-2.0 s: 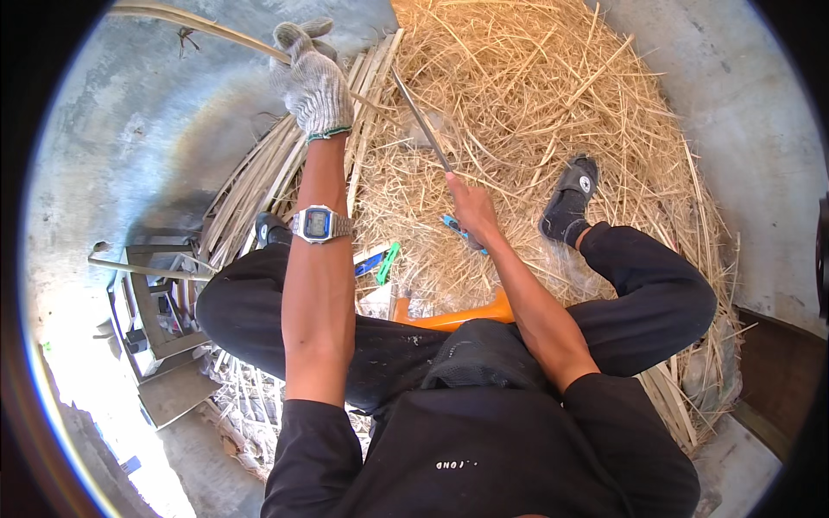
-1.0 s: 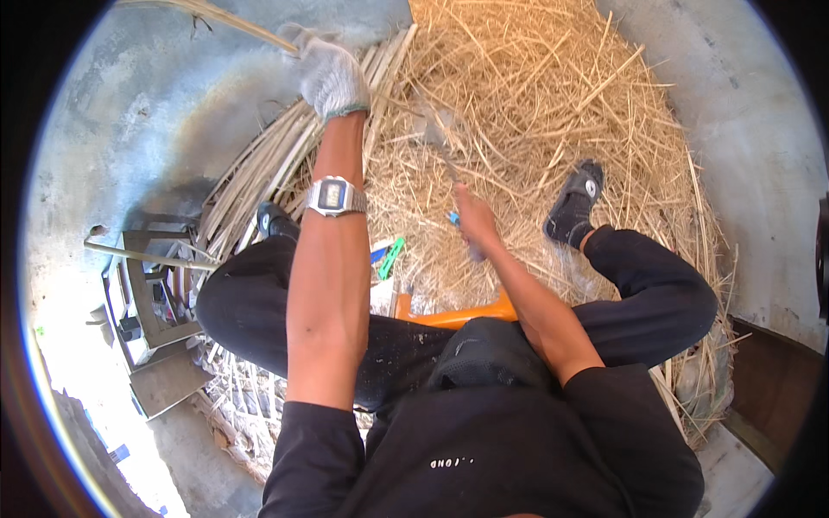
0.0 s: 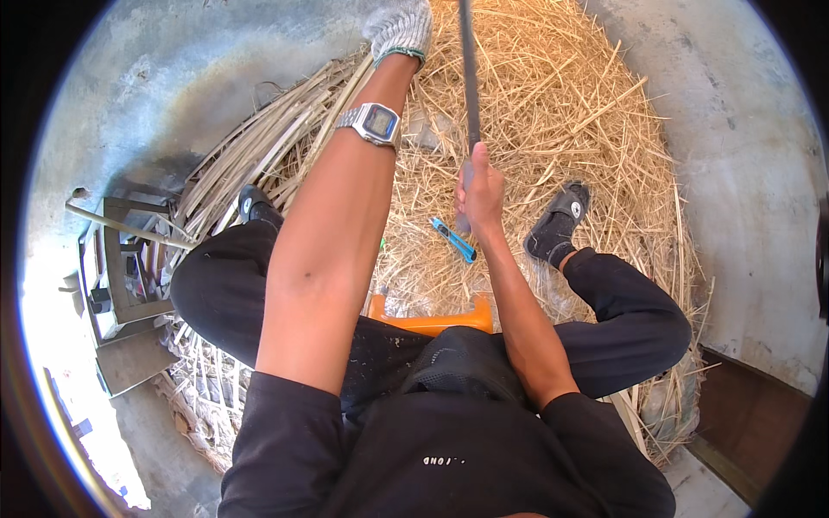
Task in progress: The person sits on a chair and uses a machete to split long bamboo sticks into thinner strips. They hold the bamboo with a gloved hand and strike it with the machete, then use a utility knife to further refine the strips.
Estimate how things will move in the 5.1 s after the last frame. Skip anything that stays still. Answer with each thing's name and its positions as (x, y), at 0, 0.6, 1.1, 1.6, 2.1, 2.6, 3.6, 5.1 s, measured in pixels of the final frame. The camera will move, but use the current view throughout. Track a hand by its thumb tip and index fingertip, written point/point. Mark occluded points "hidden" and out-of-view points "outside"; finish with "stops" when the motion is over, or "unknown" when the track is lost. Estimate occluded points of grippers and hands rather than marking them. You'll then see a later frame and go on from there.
machete: (471, 101) (441, 103) (454, 163) (434, 179) (425, 181) (457, 182) (458, 114) (451, 180)
long bamboo strip: hidden hidden outside outside (392, 0) (430, 6) (321, 16) (343, 37)
left hand: outside outside outside outside outside (477, 17)/(452, 30) (362, 7)/(366, 31) (387, 47)/(379, 49)
right hand: (483, 146)/(465, 186) (462, 142)/(455, 186) (468, 171)/(464, 210) (446, 199)/(443, 232) (433, 198)/(435, 229) (470, 186)/(468, 220) (465, 162)/(455, 198) (453, 206)/(459, 224)

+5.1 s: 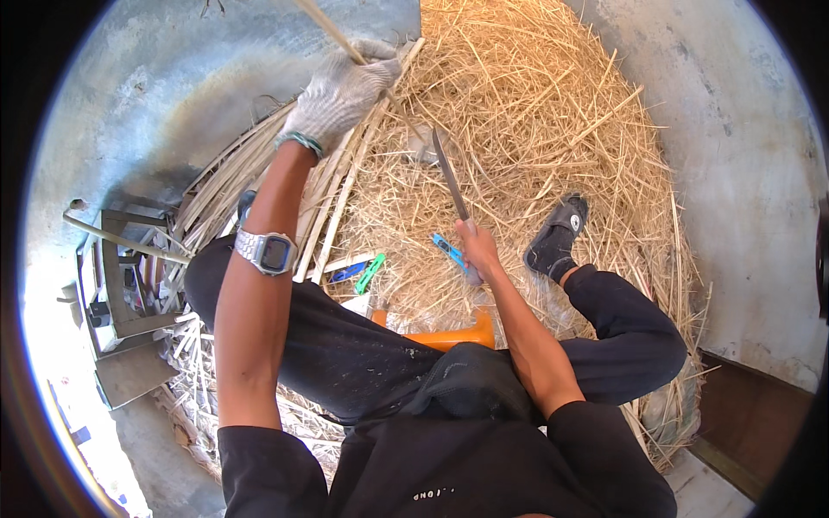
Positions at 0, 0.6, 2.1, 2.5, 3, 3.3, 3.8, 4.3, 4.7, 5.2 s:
machete: (455, 194) (460, 145) (467, 123) (460, 191) (453, 198) (470, 142) (458, 198) (463, 195) (462, 198) (470, 158)
long bamboo strip: (352, 52) (350, 48) (350, 91) (331, 90) (332, 62) (334, 55) (309, 62) (301, 71) (298, 75) (314, 65)
left hand: (397, 63)/(388, 64) (380, 63)/(377, 67) (347, 67)/(344, 75) (337, 77)/(339, 84) (343, 88)/(339, 88) (356, 62)/(347, 66) (340, 69)/(339, 75) (329, 73)/(326, 73) (323, 77)/(312, 94) (357, 67)/(326, 90)
right hand: (456, 220)/(462, 237) (455, 200)/(461, 221) (465, 183)/(466, 210) (469, 202)/(476, 223) (458, 223)/(464, 243) (471, 186)/(476, 211) (462, 215)/(473, 234) (460, 219)/(474, 237) (464, 226)/(477, 236) (467, 203)/(478, 218)

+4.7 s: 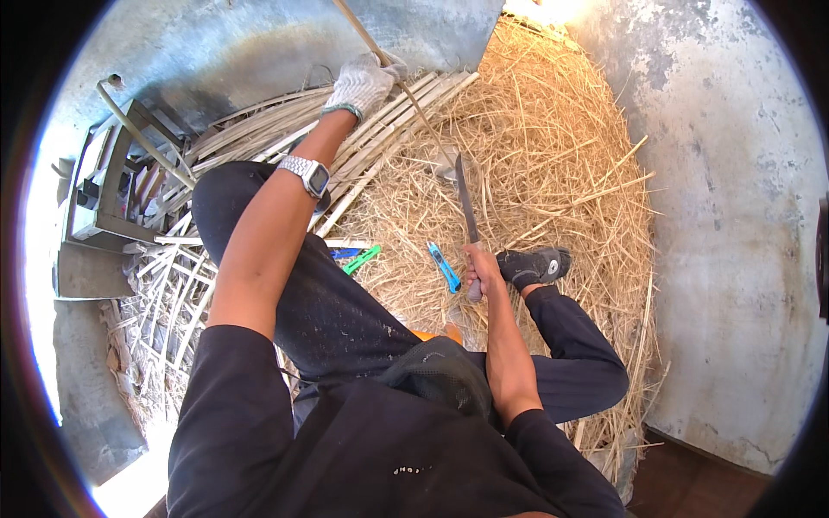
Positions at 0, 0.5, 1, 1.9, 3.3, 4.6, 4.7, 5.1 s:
machete: (469, 220) (491, 185) (470, 193) (452, 217) (477, 189) (463, 214) (460, 213) (484, 167)
long bamboo strip: (382, 58) (400, 56) (413, 58) (436, 60) (439, 62) (439, 58) (439, 61) (450, 69)
left hand: (402, 69)/(385, 80) (435, 73)/(399, 82) (437, 64)/(411, 79) (458, 74)/(446, 81) (467, 75)/(450, 87) (471, 71)/(455, 76) (464, 78)/(452, 79) (465, 88)/(452, 86)
right hand: (463, 245)/(471, 258) (475, 223)/(480, 239) (468, 221)/(467, 245) (458, 234)/(451, 262) (482, 215)/(472, 241) (467, 231)/(461, 258) (466, 231)/(460, 258) (476, 209)/(461, 235)

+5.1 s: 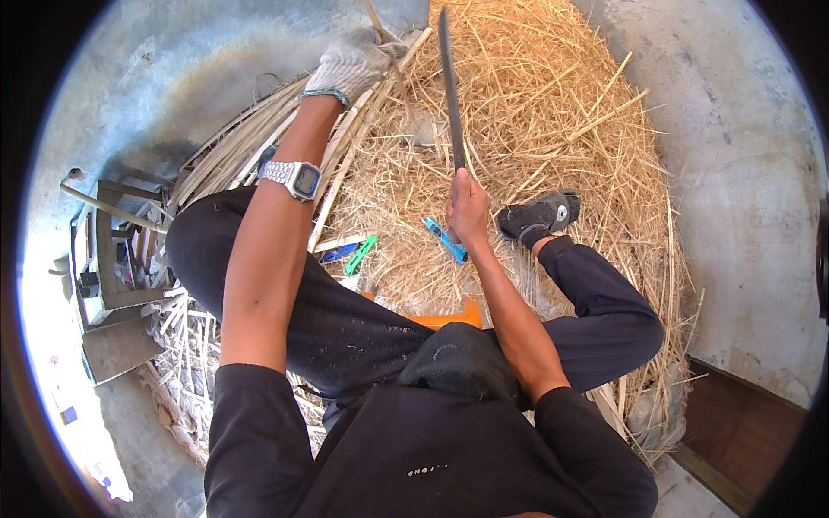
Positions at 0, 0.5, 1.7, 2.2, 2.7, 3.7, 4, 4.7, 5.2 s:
machete: (456, 127) (459, 124) (441, 175) (448, 159) (446, 143) (454, 140) (442, 159) (443, 175) (439, 179)
long bamboo strip: (382, 35) (375, 34) (361, 35) (364, 35) (361, 35) (376, 30) (387, 31) (360, 35) (369, 42)
left hand: (404, 49)/(391, 52) (404, 46)/(386, 52) (383, 42)/(374, 51) (385, 41)/(375, 52) (386, 39)/(367, 53) (404, 40)/(381, 50) (422, 42)/(396, 49) (396, 58)/(381, 60) (399, 60)/(379, 62)
right hand: (460, 174)/(451, 206) (453, 175)/(444, 207) (451, 192)/(450, 223) (456, 182)/(451, 213) (453, 183)/(450, 217) (452, 185)/(444, 217) (450, 186)/(448, 220) (452, 193)/(445, 225) (448, 196)/(445, 228)

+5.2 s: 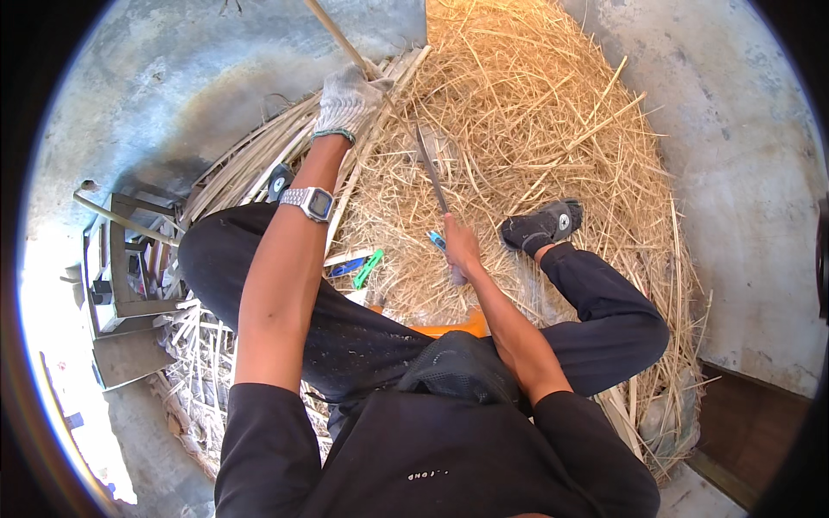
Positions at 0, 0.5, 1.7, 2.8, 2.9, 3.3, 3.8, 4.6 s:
machete: (438, 194) (439, 204) (441, 167) (422, 189) (424, 189) (428, 195) (424, 188) (417, 152)
long bamboo strip: (363, 66) (332, 72) (307, 74) (313, 68) (303, 72) (304, 73) (299, 78) (291, 81)
left hand: (392, 82)/(374, 84) (377, 82)/(357, 93) (353, 97)/(340, 103) (352, 79)/(332, 85) (358, 76)/(337, 86) (349, 76)/(334, 87) (345, 81)/(332, 94) (341, 83)/(334, 96)
right hand: (448, 210)/(447, 242) (447, 217)/(446, 242) (443, 203)/(445, 229) (421, 200)/(412, 221) (428, 198)/(418, 218) (428, 202)/(422, 227) (426, 202)/(417, 232) (425, 188)/(424, 220)

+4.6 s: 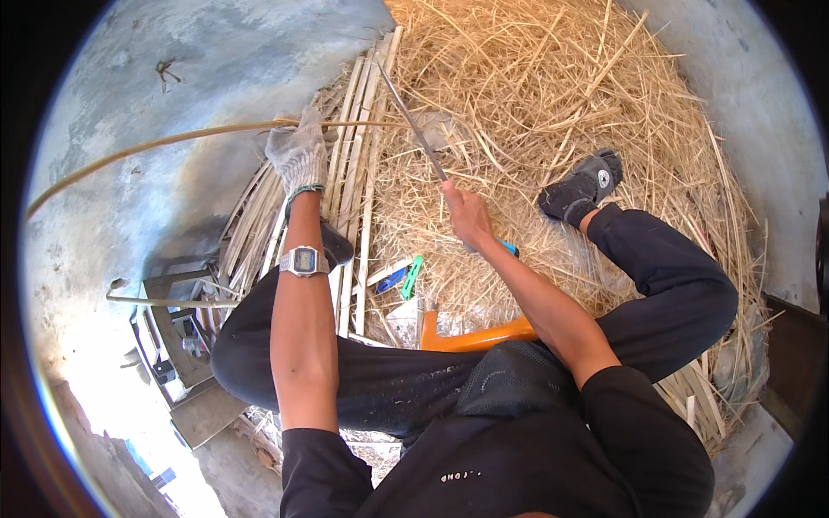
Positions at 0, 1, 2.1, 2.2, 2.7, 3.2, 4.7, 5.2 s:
machete: (426, 145) (442, 139) (443, 166) (431, 152) (425, 136) (435, 135) (464, 160) (467, 188)
long bamboo strip: (259, 126) (280, 88) (266, 124) (269, 114) (269, 118) (271, 138) (326, 100) (326, 104)
left hand: (312, 106)/(312, 120) (320, 87)/(327, 103) (314, 116)/(322, 127) (312, 112)/(322, 122) (315, 113)/(325, 122) (335, 123)/(335, 131) (371, 100)/(380, 110) (367, 109)/(378, 119)
right hand: (446, 183)/(456, 215) (456, 186)/(464, 216) (459, 182)/(472, 215) (453, 180)/(469, 210) (454, 173)/(459, 209) (460, 170)/(470, 205) (481, 183)/(488, 218) (479, 203)/(485, 232)

